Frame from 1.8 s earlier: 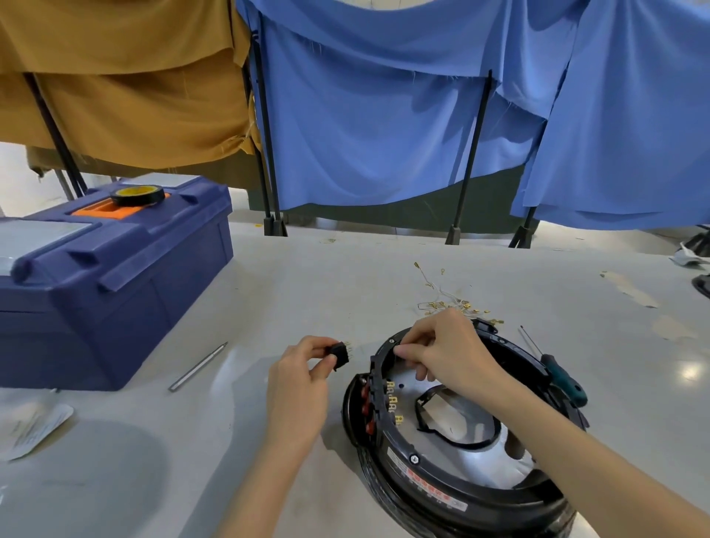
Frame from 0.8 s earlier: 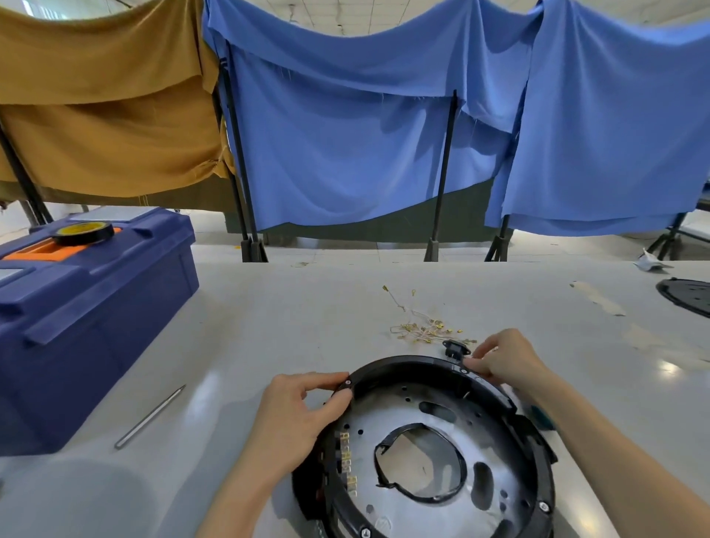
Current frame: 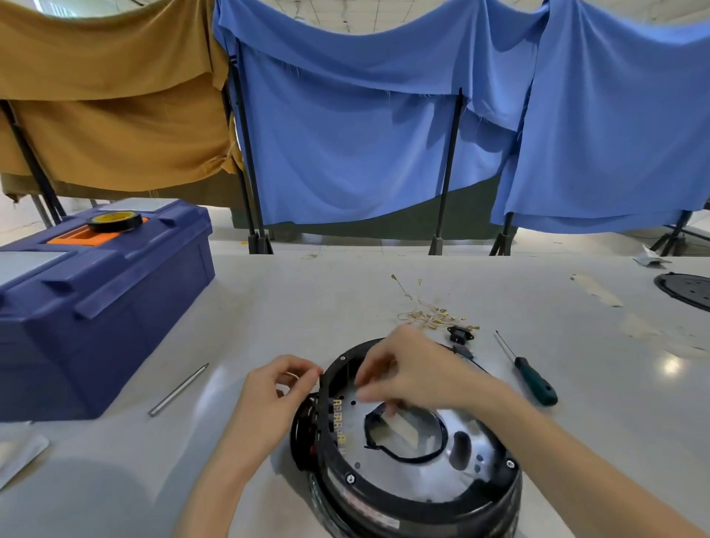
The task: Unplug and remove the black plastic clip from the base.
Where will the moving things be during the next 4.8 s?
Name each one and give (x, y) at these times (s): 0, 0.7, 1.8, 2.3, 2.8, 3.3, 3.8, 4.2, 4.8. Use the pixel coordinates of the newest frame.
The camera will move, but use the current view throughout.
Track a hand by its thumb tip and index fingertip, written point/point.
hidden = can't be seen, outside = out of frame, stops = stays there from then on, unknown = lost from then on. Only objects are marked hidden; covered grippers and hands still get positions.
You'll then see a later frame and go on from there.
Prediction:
round black appliance base with metal plate: (410, 444) (412, 454) (411, 457) (410, 458) (410, 455) (411, 446) (416, 440) (416, 439) (414, 453)
black and red plastic clip switch: hidden (318, 410) (317, 406) (311, 404) (298, 394) (353, 346) (491, 356) (476, 346) (476, 356)
left hand: (315, 373)/(323, 376) (307, 417)/(317, 405) (305, 411)/(315, 404) (300, 407)/(312, 403) (286, 397)/(298, 390) (342, 351)/(331, 329) (338, 399)/(346, 352) (339, 398)/(345, 353) (322, 374)/(327, 371)
right hand: (360, 392)/(361, 389) (344, 399)/(345, 408) (355, 402)/(348, 407) (348, 403)/(330, 420) (338, 389)/(340, 394) (359, 346)/(353, 339) (502, 349)/(495, 347) (494, 341)/(482, 332) (467, 317)/(456, 314)

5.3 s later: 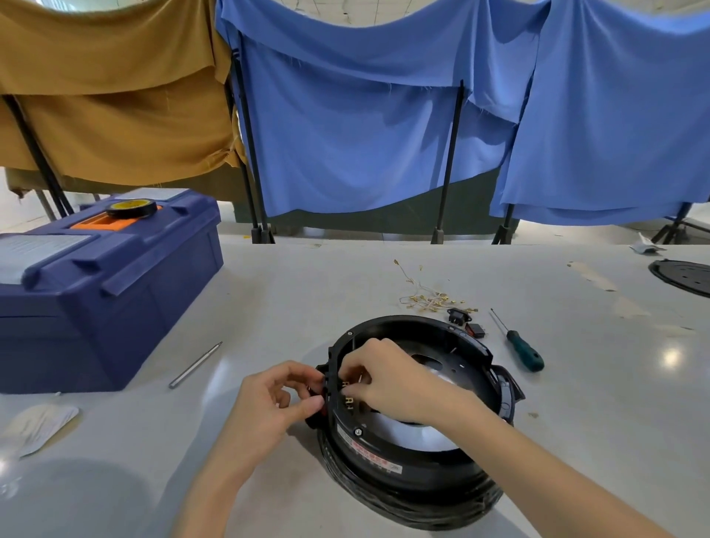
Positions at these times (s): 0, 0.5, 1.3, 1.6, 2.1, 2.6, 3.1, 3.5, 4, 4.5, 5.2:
black and red plastic clip switch: (323, 390) (323, 388) (324, 386) (323, 386) (322, 384) (322, 385) (319, 385) (303, 362) (460, 296) (489, 330) (489, 332)
left hand: (324, 402)/(326, 383) (320, 397)/(322, 389) (322, 394)/(319, 391) (323, 396)/(321, 390) (322, 394)/(319, 392) (322, 393)/(318, 396) (321, 395)/(316, 394) (305, 365)/(310, 358) (355, 364)/(346, 325) (345, 372)/(352, 331) (329, 356)/(322, 366)
right hand: (340, 387)/(342, 390) (349, 381)/(352, 392) (345, 386)/(333, 392) (356, 384)/(355, 394) (364, 382)/(357, 389) (365, 382)/(360, 388) (351, 385)/(338, 393) (335, 345)/(340, 352) (465, 292)/(465, 290) (502, 322)/(492, 324) (386, 346)/(388, 350)

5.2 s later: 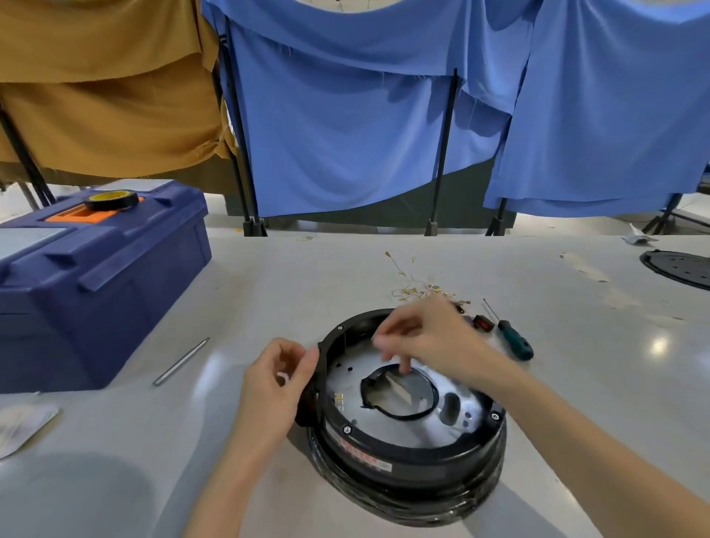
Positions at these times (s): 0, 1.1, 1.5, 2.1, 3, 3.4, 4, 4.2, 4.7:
round black appliance base with metal plate: (404, 414) (405, 414) (405, 415) (405, 414) (406, 413) (404, 415) (409, 401) (401, 399) (398, 400)
black and red plastic clip switch: hidden (314, 401) (313, 402) (314, 402) (311, 400) (285, 372) (474, 308) (482, 335) hidden
left hand: (317, 351)/(310, 362) (322, 421)/(317, 399) (323, 423)/(317, 395) (319, 420)/(313, 403) (325, 423)/(314, 404) (290, 374)/(292, 367) (345, 358)/(340, 323) (334, 360)/(339, 322) (326, 363)/(336, 322)
right hand: (376, 340)/(378, 344) (344, 385)/(350, 395) (348, 391)/(343, 403) (352, 394)/(361, 399) (348, 391)/(355, 400) (332, 357)/(335, 360) (478, 307)/(477, 303) (489, 332)/(482, 330) (448, 304)/(472, 339)

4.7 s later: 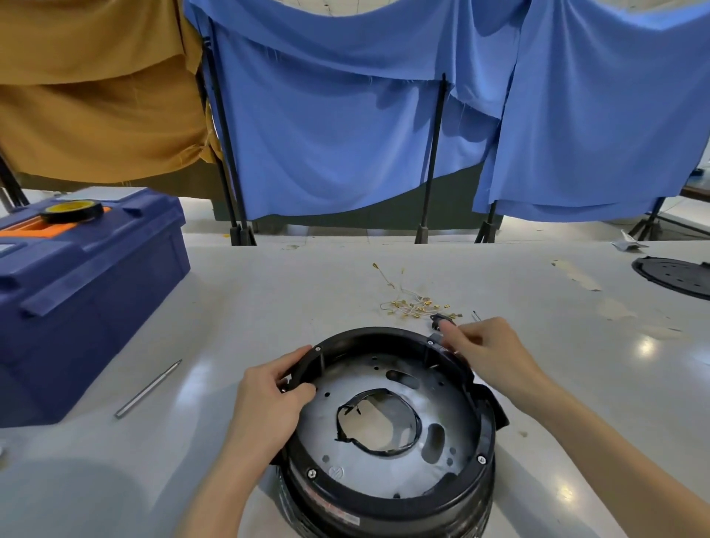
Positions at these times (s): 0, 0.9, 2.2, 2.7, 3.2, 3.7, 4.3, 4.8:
round black appliance base with metal plate: (385, 433) (377, 439) (337, 434) (335, 436) (333, 419) (340, 408) stops
left hand: (307, 391)/(318, 345) (385, 388)/(391, 352) (395, 371)/(398, 368) (393, 366)/(397, 364) (388, 341)/(392, 347) (404, 328)/(402, 330) (405, 322)/(402, 329) (407, 318)/(405, 322)
right hand: (439, 323)/(465, 362) (442, 368)/(421, 342) (445, 380)/(426, 374) (444, 377)/(425, 376) (417, 345)/(399, 351) (419, 330)/(406, 344) (416, 329)/(403, 341) (416, 325)/(406, 339)

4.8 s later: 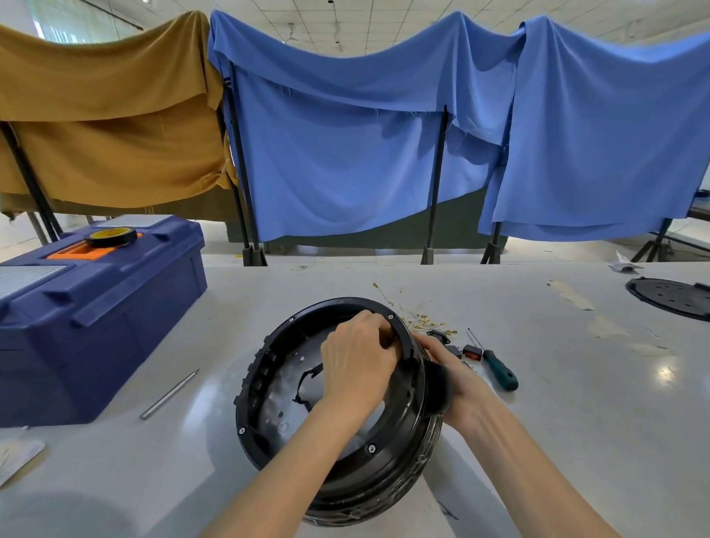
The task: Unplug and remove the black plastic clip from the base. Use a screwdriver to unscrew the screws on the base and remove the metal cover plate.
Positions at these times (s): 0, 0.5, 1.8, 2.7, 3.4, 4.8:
round black appliance base with metal plate: (338, 409) (355, 383) (372, 381) (367, 394) (363, 399) (363, 399)
left hand: (398, 330)/(396, 334) (388, 313)/(401, 309) (288, 332)/(321, 363) (298, 403)/(297, 397) (365, 393)/(372, 391) (359, 369)/(360, 372)
right hand: (406, 337)/(396, 349) (412, 303)/(403, 312) (303, 391)/(332, 404) (297, 441)/(313, 431) (412, 403)/(409, 401) (479, 360)/(478, 359)

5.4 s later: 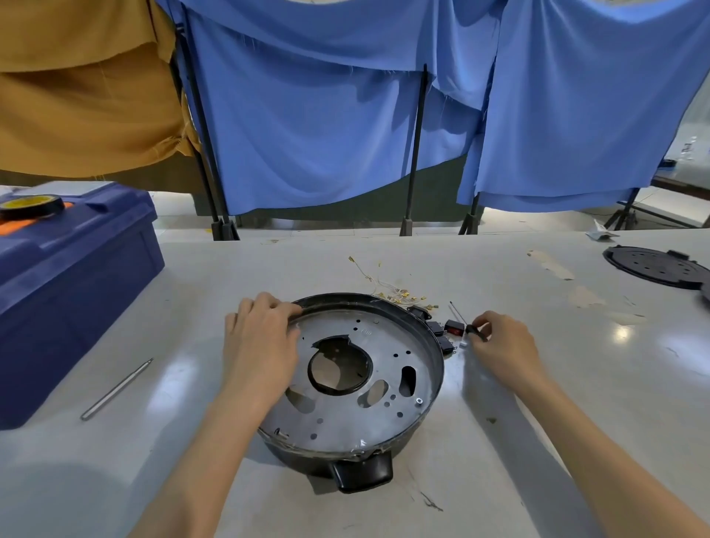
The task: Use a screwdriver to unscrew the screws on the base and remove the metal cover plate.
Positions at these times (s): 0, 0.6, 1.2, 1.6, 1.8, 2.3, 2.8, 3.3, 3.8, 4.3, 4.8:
round black appliance base with metal plate: (347, 386) (370, 391) (360, 394) stops
teal-handled screwdriver: (475, 331) (452, 283) (408, 348) (405, 356) (405, 356) (404, 356) (404, 356) (404, 358) (405, 356) (365, 363) (343, 375)
left hand: (295, 321)/(297, 301) (285, 349)/(281, 337) (351, 430)/(345, 426) (355, 450)/(323, 448) (347, 450)/(318, 447) (358, 437)/(310, 429) (341, 435)/(309, 437) (342, 436)/(316, 443) (349, 394)/(328, 439) (344, 406)/(333, 427) (346, 402)/(329, 422)
right hand: (475, 333)/(474, 328) (462, 279)/(462, 278) (405, 295)/(403, 310) (403, 299)/(397, 314) (401, 300)/(395, 312) (399, 301)/(393, 312) (399, 302)/(395, 313) (398, 303)/(396, 313) (402, 299)/(396, 310) (376, 305)/(367, 311) (345, 315)/(338, 318)

